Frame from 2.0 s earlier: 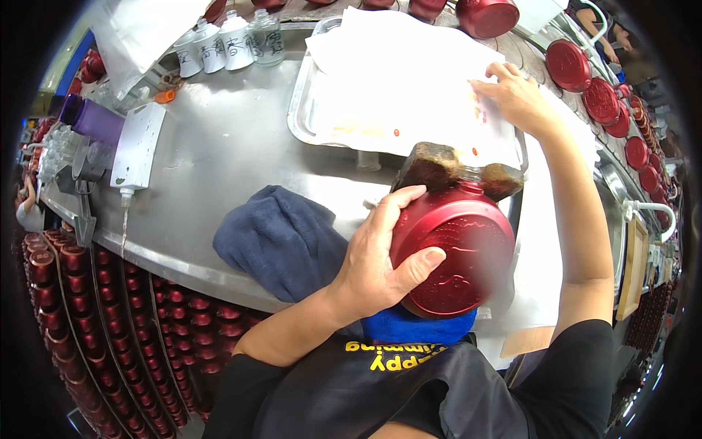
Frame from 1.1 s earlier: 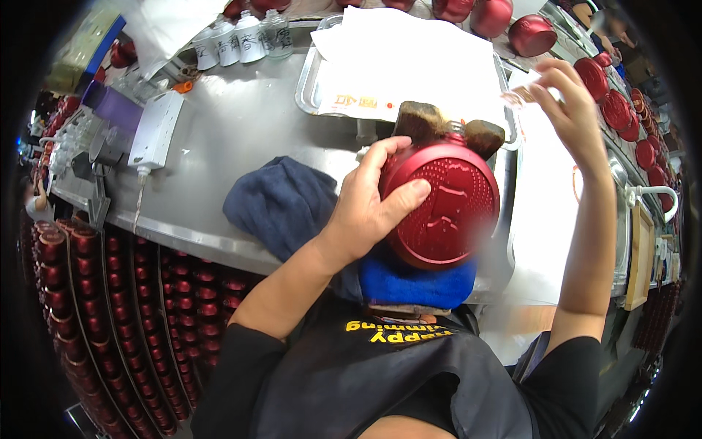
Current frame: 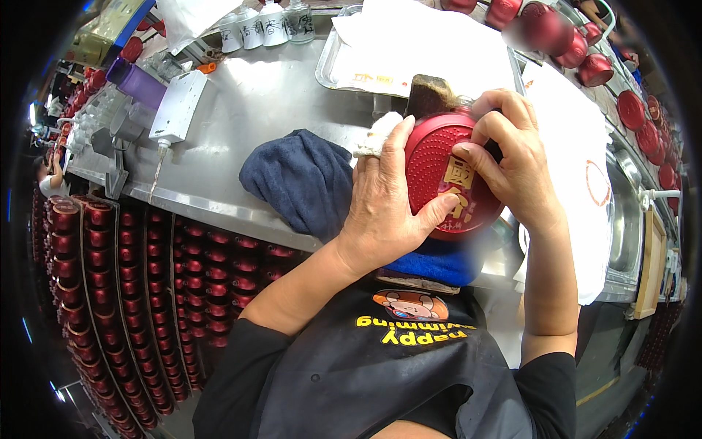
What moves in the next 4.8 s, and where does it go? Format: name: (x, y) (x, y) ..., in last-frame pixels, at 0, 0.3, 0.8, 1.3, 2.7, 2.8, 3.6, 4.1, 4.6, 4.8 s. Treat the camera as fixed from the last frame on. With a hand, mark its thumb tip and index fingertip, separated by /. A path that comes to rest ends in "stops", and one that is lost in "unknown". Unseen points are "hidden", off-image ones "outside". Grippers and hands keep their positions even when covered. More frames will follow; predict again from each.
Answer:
green plastic scraper: hidden hidden hidden hidden hidden hidden hidden (536, 189) (527, 191) (476, 171)
left hand: (448, 197)/(405, 119) (449, 199)/(405, 119) (451, 199)/(407, 118) (462, 142)/(426, 115) (439, 180)/(411, 119) (439, 179)/(411, 119) (447, 193)/(410, 118) (441, 203)/(406, 117) (448, 200)/(405, 117) (448, 206)/(400, 117)
right hand: (461, 145)/(484, 142) (463, 143)/(483, 138) (485, 161)/(507, 123) (476, 161)/(492, 135) (456, 206)/(510, 148) (456, 206)/(511, 148) (468, 201)/(509, 147) (531, 187)/(541, 163) (521, 187)/(534, 171) (488, 197)/(490, 184)

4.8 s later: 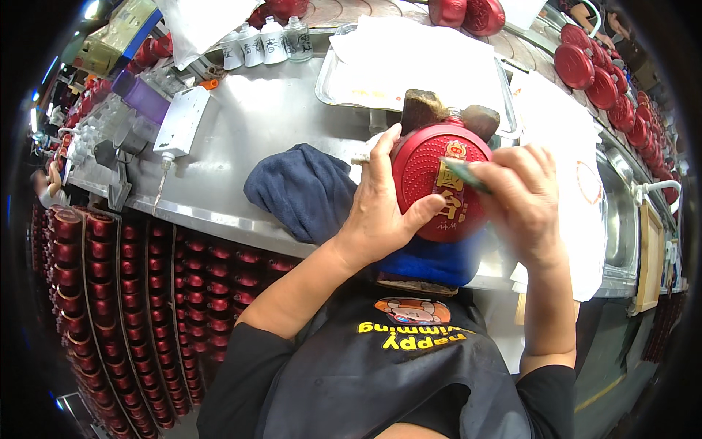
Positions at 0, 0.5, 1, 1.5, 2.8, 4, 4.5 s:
green plastic scraper: (466, 176) (513, 154) (450, 232) (465, 236) hidden (568, 215) hidden
curved gold decal strip: (589, 182) (589, 182) (589, 182) (589, 182) (588, 188) (589, 162) (553, 169)
left hand: (442, 210)/(394, 130) (448, 234)/(467, 163) (400, 254)/(389, 220) (405, 247)/(395, 214) (394, 207)/(383, 139) (576, 123)/(578, 124) (514, 204)/(515, 187)
right hand: (479, 199)/(479, 186) (503, 163)/(507, 150) (469, 248)/(464, 244) (474, 246)/(471, 235) (604, 192)/(607, 199) (585, 187)/(572, 171) (567, 178)/(570, 177)

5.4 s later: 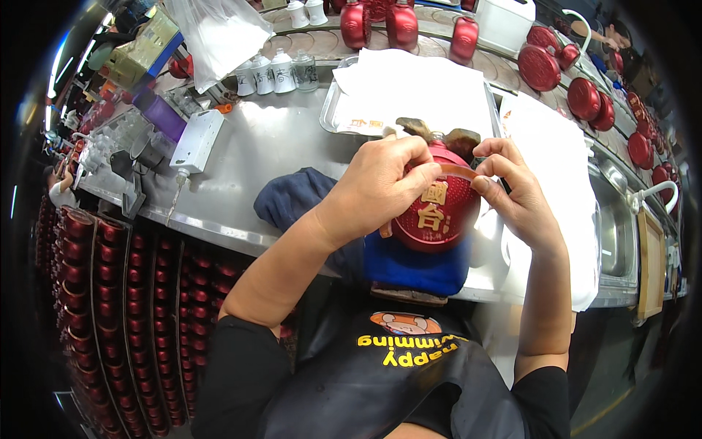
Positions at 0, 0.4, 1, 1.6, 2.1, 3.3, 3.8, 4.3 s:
curved gold decal strip: (454, 171) (437, 154) (431, 156) (434, 157) (432, 156) (604, 225) (586, 253) (590, 203)
left hand: (433, 172)/(428, 183) (413, 152)/(400, 153) (412, 157)/(399, 161) (412, 158)/(399, 160) (414, 156)/(402, 161) (413, 168)/(414, 157) (382, 184)/(374, 156) (588, 213)/(586, 171)
right hand: (470, 183)/(478, 184) (465, 162)/(476, 167) (464, 184)/(456, 157) (460, 188)/(454, 160) (456, 188)/(452, 160) (633, 216)/(629, 214) (597, 239)/(602, 243) (602, 210)/(605, 207)

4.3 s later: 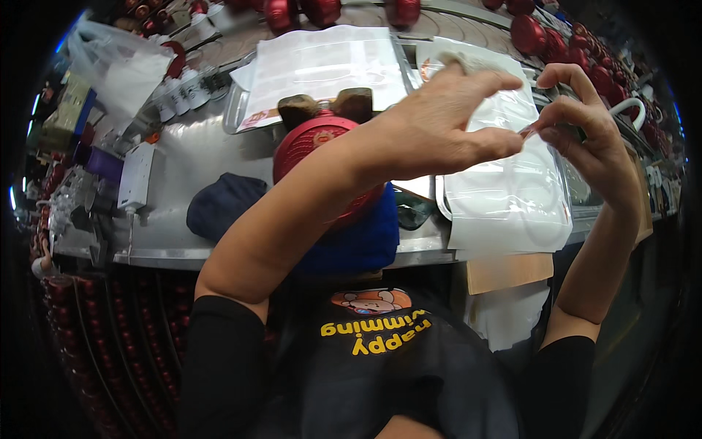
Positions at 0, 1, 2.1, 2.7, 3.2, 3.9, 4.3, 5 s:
curved gold decal strip: (529, 131) (334, 127) (330, 127) (328, 127) (327, 129) (325, 128) (310, 136) (305, 146)
left hand: (517, 140)/(507, 93) (310, 127)/(297, 133) (315, 125)/(300, 131) (312, 126)/(297, 134) (310, 128)/(296, 135) (314, 127)/(296, 137) (291, 145)/(288, 164) (290, 181)/(287, 197)
right hand: (543, 134)/(545, 130) (359, 125)/(374, 125) (365, 149)/(343, 124) (362, 146)/(342, 123) (361, 148)/(341, 122) (359, 153)/(333, 126) (359, 150)/(336, 125) (361, 149)/(337, 121)

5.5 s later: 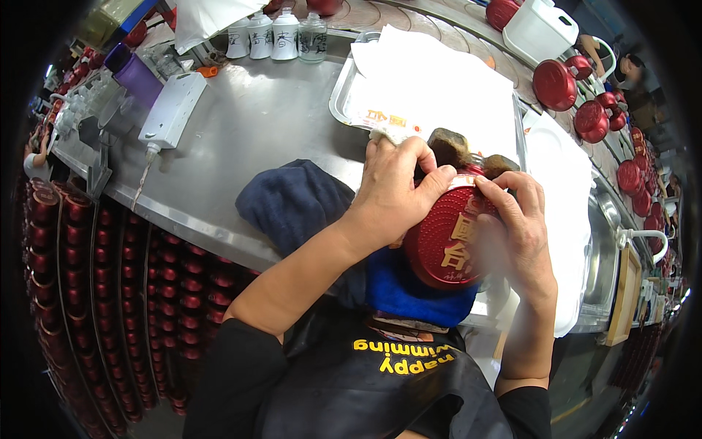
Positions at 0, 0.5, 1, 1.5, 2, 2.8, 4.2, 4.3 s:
curved gold decal strip: (462, 181) (432, 193) (428, 197) stops
left hand: (452, 174)/(427, 168) (410, 222)/(393, 230) (414, 246)/(406, 258) (415, 245)/(396, 243) (417, 274)/(394, 222) (413, 237)/(393, 215) (408, 254)/(390, 218) (408, 253)/(390, 218)

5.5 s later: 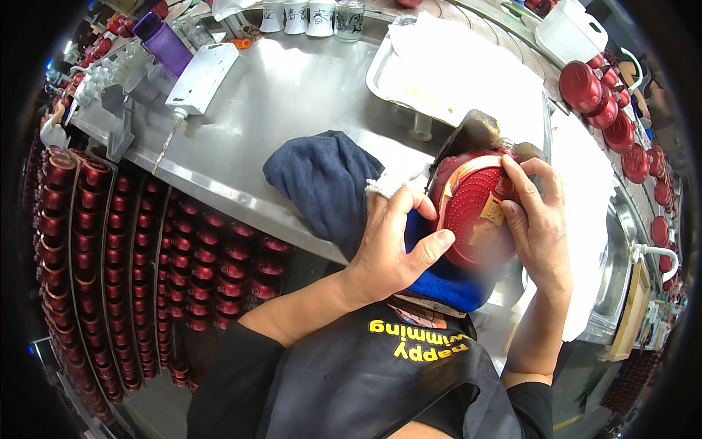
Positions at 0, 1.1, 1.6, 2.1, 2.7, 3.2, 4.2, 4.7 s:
green plastic scraper: hidden (512, 188) (530, 186) hidden hidden (536, 193) (515, 183) (523, 186)
left hand: (441, 234)/(430, 213) (435, 214)/(426, 219) (439, 226)/(424, 224) (441, 233)/(430, 234) (436, 251)/(431, 205) (446, 267)/(446, 212) (441, 223)/(433, 170) (449, 227)/(431, 168)
right hand: (506, 201)/(506, 162) (485, 215)/(469, 176) (496, 208)/(491, 164) (498, 210)/(497, 168) (504, 215)/(504, 173) (504, 215)/(506, 170) (486, 210)/(474, 174) (495, 207)/(486, 163)

